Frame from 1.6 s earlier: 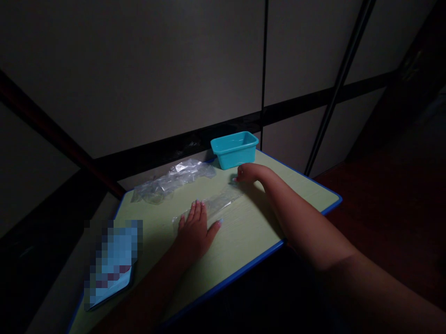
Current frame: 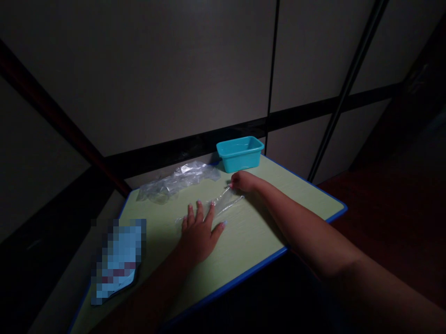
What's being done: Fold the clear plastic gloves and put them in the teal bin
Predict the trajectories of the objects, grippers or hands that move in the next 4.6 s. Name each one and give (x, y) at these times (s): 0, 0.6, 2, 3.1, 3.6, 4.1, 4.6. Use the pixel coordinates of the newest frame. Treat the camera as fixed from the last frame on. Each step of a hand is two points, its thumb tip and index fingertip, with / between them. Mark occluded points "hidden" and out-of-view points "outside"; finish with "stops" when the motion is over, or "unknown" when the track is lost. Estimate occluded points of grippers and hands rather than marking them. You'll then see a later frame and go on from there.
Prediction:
left hand: (221, 223)/(212, 204) (206, 209)/(203, 199) (202, 210)/(195, 209) (196, 201)/(197, 205) (196, 200)/(196, 205) (196, 203)/(196, 208) (196, 206)/(195, 210)
right hand: (230, 185)/(233, 187) (227, 185)/(231, 187) (232, 190)/(236, 184) (217, 203)/(215, 195) (219, 212)/(221, 209) (231, 187)/(233, 189) (230, 188)/(233, 187)

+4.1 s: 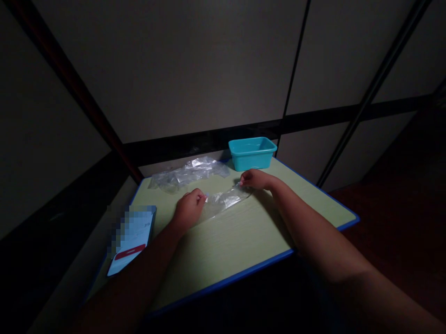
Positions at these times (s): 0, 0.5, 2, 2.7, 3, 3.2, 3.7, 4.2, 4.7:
right hand: (240, 185)/(241, 187) (238, 186)/(241, 185) (238, 182)/(239, 183) (239, 181)/(241, 184) (239, 176)/(243, 178) (239, 178)/(247, 178) (231, 190)/(229, 178) (219, 195)/(213, 182) (219, 197)/(212, 183)

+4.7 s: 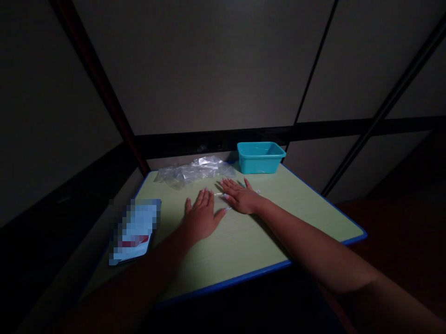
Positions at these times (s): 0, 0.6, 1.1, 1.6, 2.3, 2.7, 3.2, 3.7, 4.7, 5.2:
clear plastic glove: (220, 201) (223, 200) (220, 201) (219, 201) (219, 199) (223, 198) (224, 202) (230, 200) stops
left hand: (224, 209)/(213, 194) (224, 209)/(212, 194) (221, 206)/(211, 192) (221, 208)/(208, 194) (244, 221)/(234, 197) (240, 218)/(232, 195) (241, 226)/(239, 204) (230, 215)/(227, 199) (229, 219)/(226, 201) (230, 219)/(227, 200)

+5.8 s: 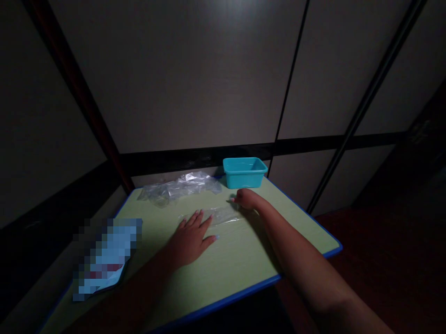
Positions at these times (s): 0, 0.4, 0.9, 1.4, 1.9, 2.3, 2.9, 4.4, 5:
clear plastic glove: (215, 216) (214, 214) (214, 215) (215, 218) (215, 219) (213, 220) (205, 221) (213, 218) (212, 219)
left hand: (215, 237)/(212, 217) (214, 236)/(217, 218) (219, 245)/(222, 222) (220, 238)/(219, 213) (219, 240)/(219, 220) (220, 237)/(212, 214) unknown
right hand: (233, 200)/(238, 201) (236, 201)/(238, 201) (234, 201)/(236, 201) (235, 202)/(232, 202) (233, 200)/(233, 200) (222, 200)/(218, 193) (208, 223)/(203, 208) (229, 202)/(238, 200) (232, 203)/(238, 199)

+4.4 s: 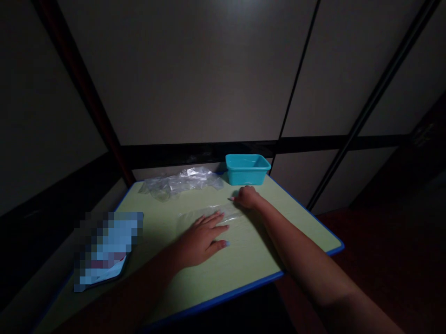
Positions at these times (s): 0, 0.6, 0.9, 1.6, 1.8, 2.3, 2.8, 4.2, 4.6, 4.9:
clear plastic glove: (214, 214) (213, 215) (214, 215) (212, 215) (213, 215) (216, 215) (204, 218) (206, 222) (210, 217) (209, 212)
left hand: (226, 243)/(230, 227) (227, 246)/(229, 225) (227, 246)/(229, 225) (226, 246)/(228, 224) (226, 245)/(229, 226) (215, 224)/(212, 209) (197, 217)/(185, 213) (197, 214)/(197, 203) (198, 210)/(203, 201) (198, 203)/(200, 199)
right hand: (230, 199)/(239, 197) (233, 200)/(240, 196) (235, 199)/(239, 196) (236, 198)/(237, 196) (235, 197)/(237, 194) (230, 190)/(230, 186) (211, 225)/(209, 202) unknown

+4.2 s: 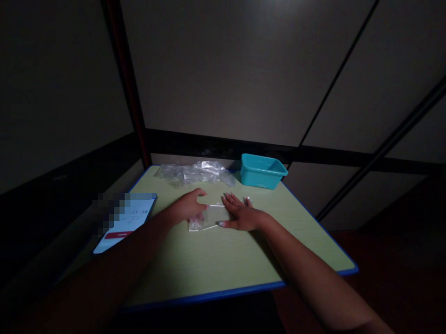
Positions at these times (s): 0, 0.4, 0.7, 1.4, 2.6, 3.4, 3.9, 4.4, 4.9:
clear plastic glove: (215, 215) (220, 211) (221, 206) (220, 203) (227, 204) stops
left hand: (208, 206)/(208, 196) (210, 202)/(215, 194) (211, 196)/(214, 192) (201, 187)/(206, 186) (218, 200)/(216, 201) (222, 209)/(222, 195) (222, 211)/(225, 201) (233, 218)/(223, 190) (222, 211)/(220, 194)

